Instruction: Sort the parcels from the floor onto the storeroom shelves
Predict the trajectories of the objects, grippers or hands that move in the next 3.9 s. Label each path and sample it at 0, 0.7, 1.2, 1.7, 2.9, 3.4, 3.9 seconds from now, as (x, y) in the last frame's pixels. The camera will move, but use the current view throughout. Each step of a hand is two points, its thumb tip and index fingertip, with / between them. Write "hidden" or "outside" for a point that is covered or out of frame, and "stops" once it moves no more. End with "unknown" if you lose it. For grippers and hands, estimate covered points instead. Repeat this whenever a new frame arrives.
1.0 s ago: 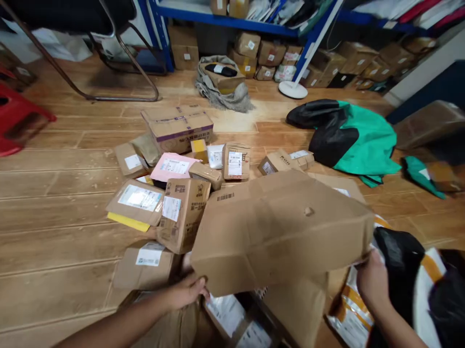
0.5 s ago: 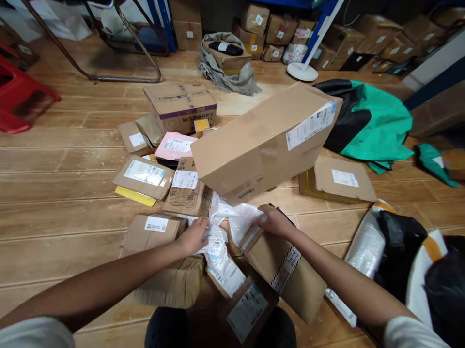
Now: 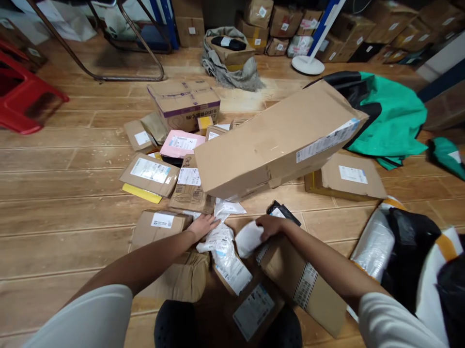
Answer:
white plastic mailer: (232, 237) (205, 270) (252, 284) (273, 307) hidden hidden hidden
white padded mailer with label: hidden (227, 230) (232, 248) hidden (186, 264) (145, 270) (147, 266)
small white mailer with label: hidden hidden hidden hidden (211, 211) (193, 223) (159, 244)
left hand: (208, 227)/(221, 220) (212, 239)/(221, 238) (219, 259)/(221, 232) unknown

